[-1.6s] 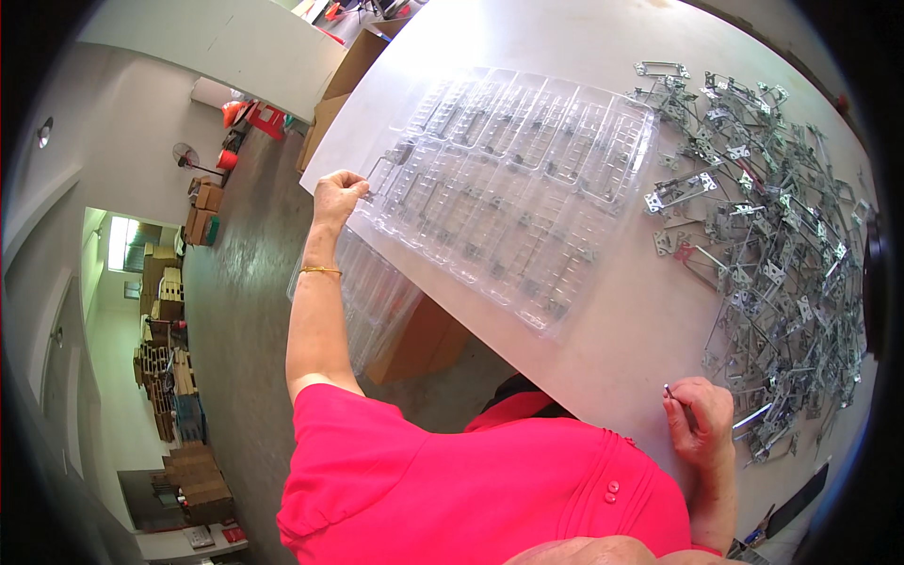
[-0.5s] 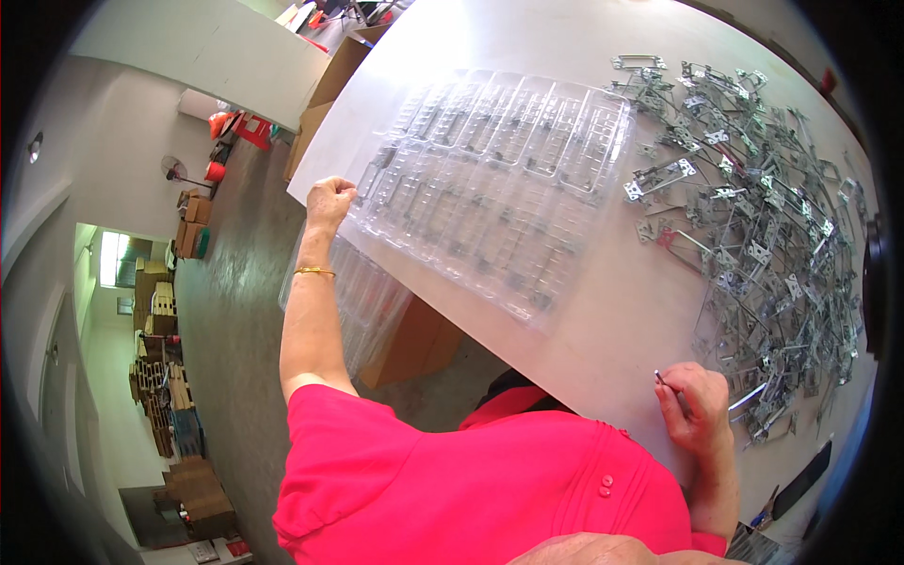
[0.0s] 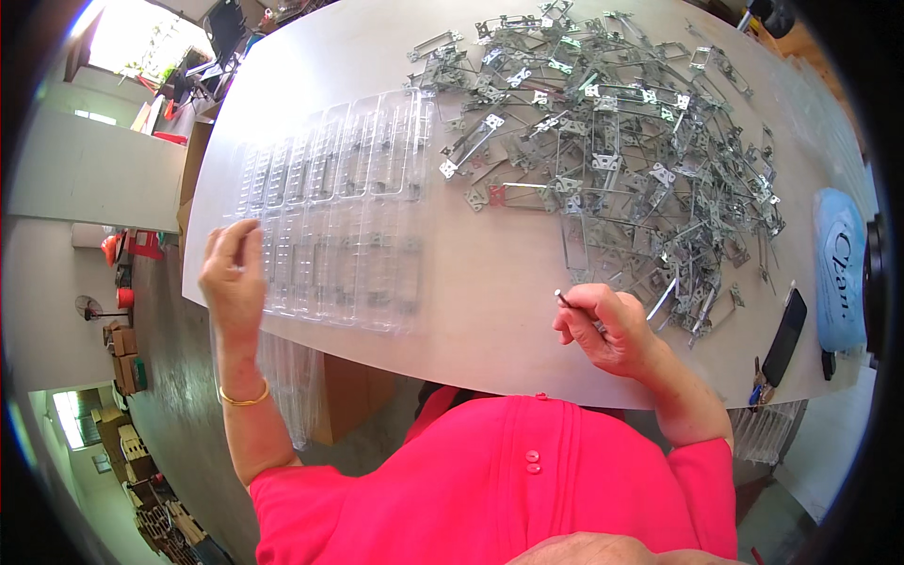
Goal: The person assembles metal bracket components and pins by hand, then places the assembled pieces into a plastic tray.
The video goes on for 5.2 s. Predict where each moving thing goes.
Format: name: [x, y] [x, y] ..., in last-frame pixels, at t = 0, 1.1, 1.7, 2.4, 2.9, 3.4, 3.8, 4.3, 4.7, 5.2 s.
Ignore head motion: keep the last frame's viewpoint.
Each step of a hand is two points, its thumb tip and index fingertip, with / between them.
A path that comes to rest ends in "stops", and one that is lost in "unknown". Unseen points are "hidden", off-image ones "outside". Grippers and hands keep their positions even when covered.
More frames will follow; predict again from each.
metal bracket with two rails: hidden hidden [569, 135] [598, 202] [608, 203] [611, 195] [603, 210] [609, 202] [615, 208] [622, 213]
thin metal pin tool: [573, 308] [559, 318] [642, 256] [647, 222] [647, 189] [642, 170] [669, 166] [650, 179] [648, 184] [653, 186]
left hand: [254, 233]/[252, 225] [506, 94]/[498, 95] [562, 114]/[565, 115] [571, 192]/[582, 192] [588, 207]/[574, 151] [585, 209]/[587, 186] [568, 195]/[590, 205] [587, 215]/[597, 208] [595, 232]/[600, 212] [594, 238]/[603, 209]
right hand: [565, 323]/[568, 309] [560, 328]/[566, 317] [630, 273]/[641, 262] [645, 239]/[646, 233] [656, 196]/[653, 200] [655, 174]/[647, 182] [679, 171]/[671, 180] [661, 193]/[660, 200] [656, 194]/[655, 200] [657, 192]/[650, 186]

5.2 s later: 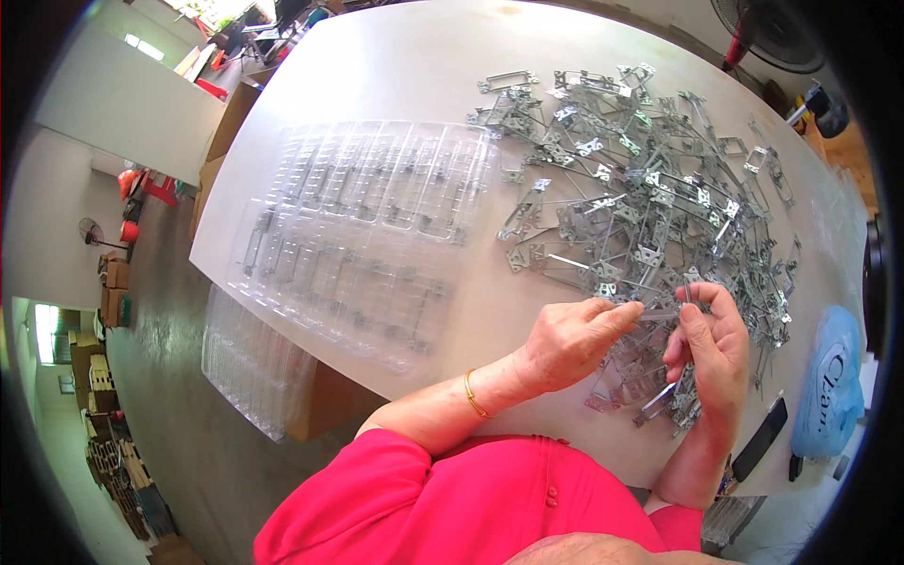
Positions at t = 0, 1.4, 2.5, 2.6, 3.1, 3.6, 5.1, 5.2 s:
metal bracket with two rails: [653, 312] [631, 289] [645, 305] [647, 309] [650, 322] [657, 349] [646, 314] [642, 308]
thin metal pin tool: [688, 295] [678, 299] [683, 301] [684, 302] [689, 328] [704, 321] [693, 316] [685, 314]
left hand: [619, 326]/[637, 305] [611, 298]/[620, 293] [613, 312]/[619, 295] [614, 315]/[623, 298] [616, 324]/[627, 310] [627, 343]/[636, 338] [620, 324]/[628, 315] [619, 323]/[626, 315]
right hand: [691, 304]/[685, 293] [680, 309]/[674, 321] [685, 310]/[678, 290] [687, 309]/[677, 293] [700, 294]/[686, 309] [722, 294]/[709, 309] [694, 325]/[703, 340] [691, 325]/[699, 337]

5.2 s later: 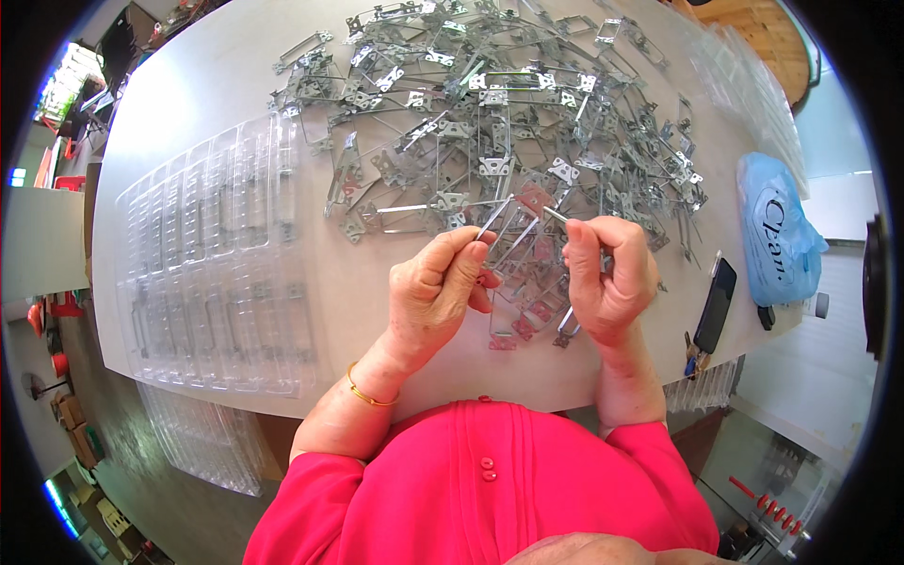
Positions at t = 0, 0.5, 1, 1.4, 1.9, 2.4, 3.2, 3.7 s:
metal bracket with two rails: [507, 226] [517, 232] [492, 219] [527, 252] [510, 230] [484, 231] [479, 268] [488, 274]
thin metal pin tool: [559, 216] [557, 219] [566, 230] [561, 215] [581, 199] [538, 226] [535, 233] [531, 242]
left hand: [484, 253]/[492, 241] [483, 256]/[488, 237] [470, 243]/[473, 224] [496, 261]/[503, 239] [456, 245]/[469, 191] [443, 238]/[465, 186] [457, 242]/[501, 233] [482, 258]/[509, 247]
right hand: [571, 225]/[587, 236] [555, 227]/[567, 230] [576, 232]/[577, 240] [570, 231]/[583, 219] [586, 218]/[594, 213] [548, 243]/[557, 237] [557, 250]/[550, 248] [548, 256]/[546, 256]

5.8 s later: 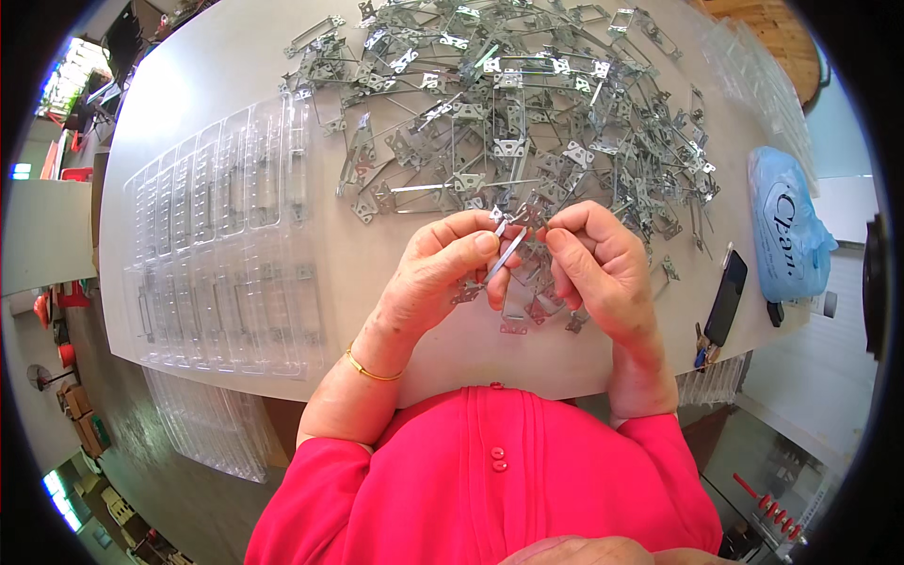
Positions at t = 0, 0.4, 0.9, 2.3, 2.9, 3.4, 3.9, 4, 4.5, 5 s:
metal bracket with two rails: [496, 251] [505, 248] [514, 248] [515, 263] [495, 257] [502, 257] [514, 261] [517, 264] [515, 270] [525, 260]
thin metal pin tool: [544, 226] [546, 228] [550, 230] [582, 239] [555, 229] [552, 237] [524, 228] [528, 228] [527, 236] [564, 212]
left hand: [484, 233]/[516, 231] [491, 242]/[515, 224] [497, 249]/[515, 226] [526, 290]/[545, 278] [489, 238]/[522, 234] [489, 245]/[521, 232] [491, 262]/[499, 218] [493, 262]/[497, 216] [496, 268]/[499, 221] [518, 276]/[535, 227]
right hand: [560, 236]/[554, 242] [558, 236]/[557, 239] [557, 237]/[549, 210] [594, 210]/[590, 211] [572, 242]/[597, 232] [557, 251]/[588, 249] [535, 244]/[548, 232] [541, 249]/[547, 239] [542, 263]/[542, 257] [576, 229]/[573, 221]

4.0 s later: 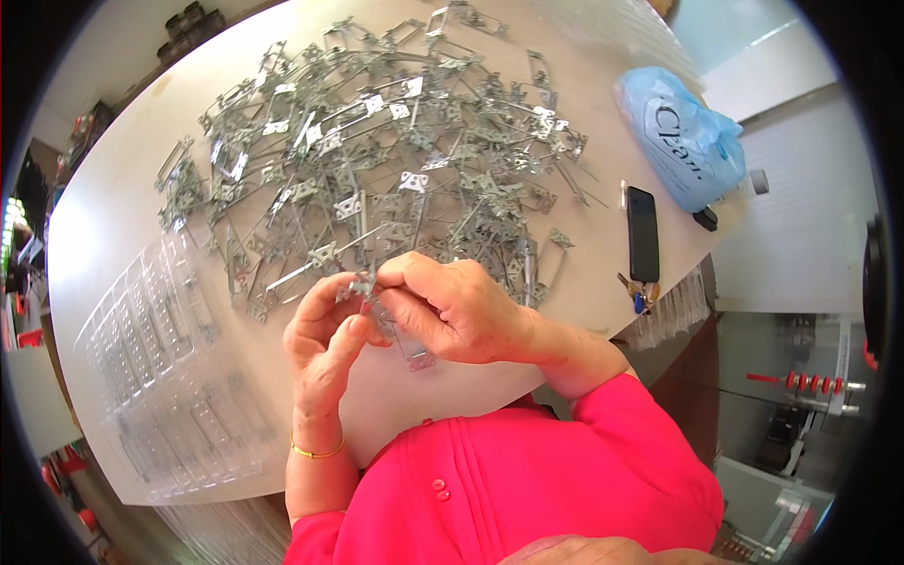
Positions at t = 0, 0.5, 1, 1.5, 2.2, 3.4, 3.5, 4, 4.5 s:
metal bracket with two rails: [384, 314] [386, 319] [389, 308] [374, 308] [380, 322] [79, 390] [85, 378] [101, 371] [106, 372]
thin metal pin tool: [376, 280] [380, 286] [401, 251] [396, 244] [422, 297] [330, 311] [324, 314] stops
left hand: [364, 320]/[357, 276] [368, 325]/[360, 279] [400, 319]/[388, 273] [385, 309]/[356, 279] [405, 327]/[410, 326] [86, 404]/[87, 402] [90, 397]/[91, 394] [102, 391]/[103, 384] [103, 387]/[105, 383]
right hand: [396, 293]/[396, 282] [404, 304]/[402, 299] [418, 262]/[413, 255] [409, 258]/[404, 244] [425, 290]/[424, 284] [336, 319]/[337, 313] [331, 323]/[333, 317] stops

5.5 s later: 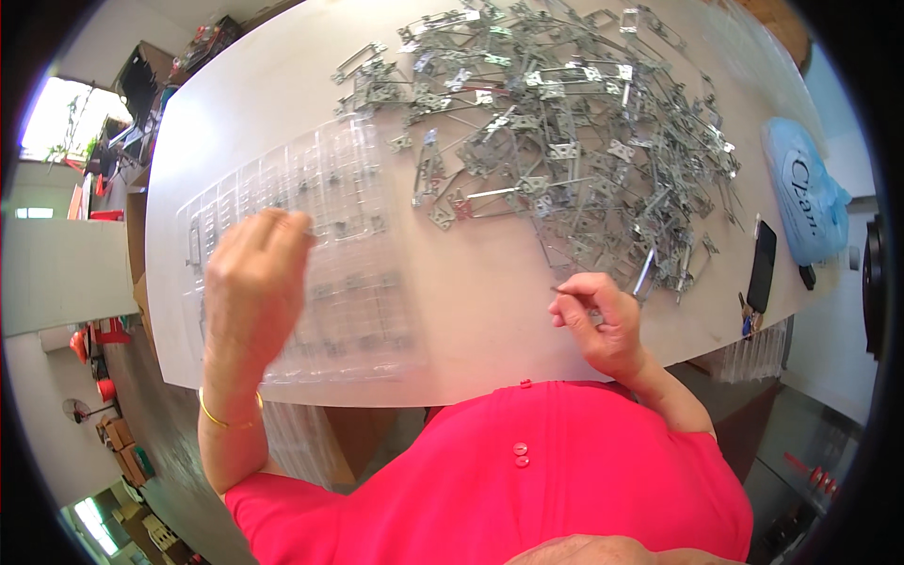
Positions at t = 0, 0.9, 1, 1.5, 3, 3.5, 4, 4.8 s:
metal bracket with two rails: hidden hidden hidden [581, 223] [569, 256] [561, 250] [562, 250] [583, 276]
thin metal pin tool: [564, 292] [600, 317] [600, 318] [615, 289] [611, 211] [600, 229] [597, 236] [627, 237]
left hand: [305, 243]/[301, 228] [595, 237]/[573, 211] [587, 234]/[563, 212] [564, 239]/[541, 220] [544, 251]/[564, 253] [535, 250]/[554, 256] [546, 266]/[561, 264] [563, 292]/[578, 278]
right hand: [566, 301]/[569, 288] [597, 331]/[605, 318] [597, 332]/[605, 319] [612, 306]/[616, 294] [620, 224]/[614, 215] [607, 240]/[608, 233] [608, 247]/[610, 242] [609, 248]/[614, 256]

